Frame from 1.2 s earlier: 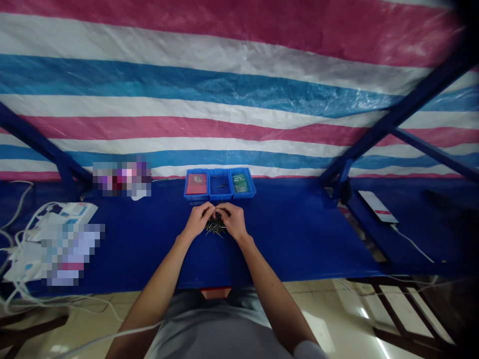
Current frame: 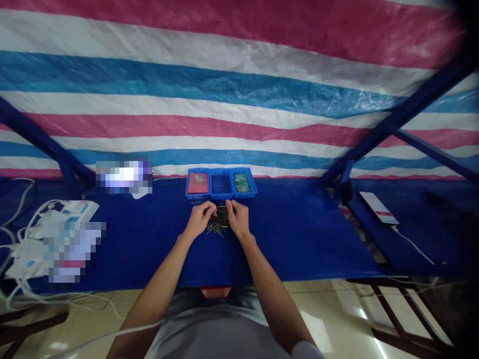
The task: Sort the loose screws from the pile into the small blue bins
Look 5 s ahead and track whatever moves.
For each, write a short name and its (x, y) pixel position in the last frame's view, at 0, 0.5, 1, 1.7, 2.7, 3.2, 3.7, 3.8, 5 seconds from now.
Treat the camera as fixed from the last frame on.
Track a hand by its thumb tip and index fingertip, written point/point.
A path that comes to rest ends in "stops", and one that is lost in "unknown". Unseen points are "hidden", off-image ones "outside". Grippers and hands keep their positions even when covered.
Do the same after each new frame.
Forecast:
small dark metal screw: (226, 202) (230, 192) (226, 184) hidden hidden hidden hidden hidden hidden
small dark metal screw: hidden hidden hidden (229, 217) (217, 201) (217, 205) stops
left hand: (215, 207)/(216, 214) (214, 205)/(214, 206) (212, 203)/(211, 211) (208, 201)/(212, 202) (216, 206)/(217, 208) (217, 207)/(218, 213) (217, 207)/(216, 216) stops
right hand: (229, 201)/(231, 214) (233, 195)/(230, 193) (230, 183)/(226, 183) (232, 216)/(231, 216) (222, 201)/(220, 203) (221, 208)/(218, 206) (220, 208)/(216, 209) stops

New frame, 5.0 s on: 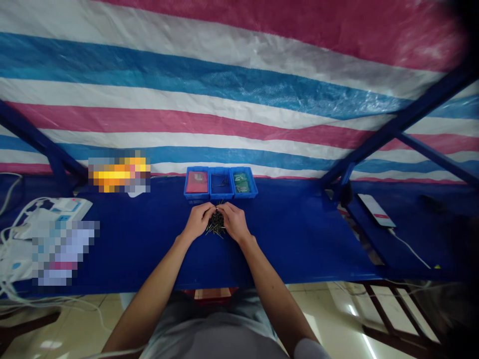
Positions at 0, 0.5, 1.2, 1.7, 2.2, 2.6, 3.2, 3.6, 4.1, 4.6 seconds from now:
right hand: (220, 210)/(215, 210) (220, 209)/(221, 218) (221, 209)/(215, 208) (221, 208)/(221, 216) (221, 209)/(218, 206) (222, 207)/(222, 213) (222, 208)/(218, 209) (222, 208)/(217, 209) (220, 210)/(214, 208) (220, 209)/(218, 215)

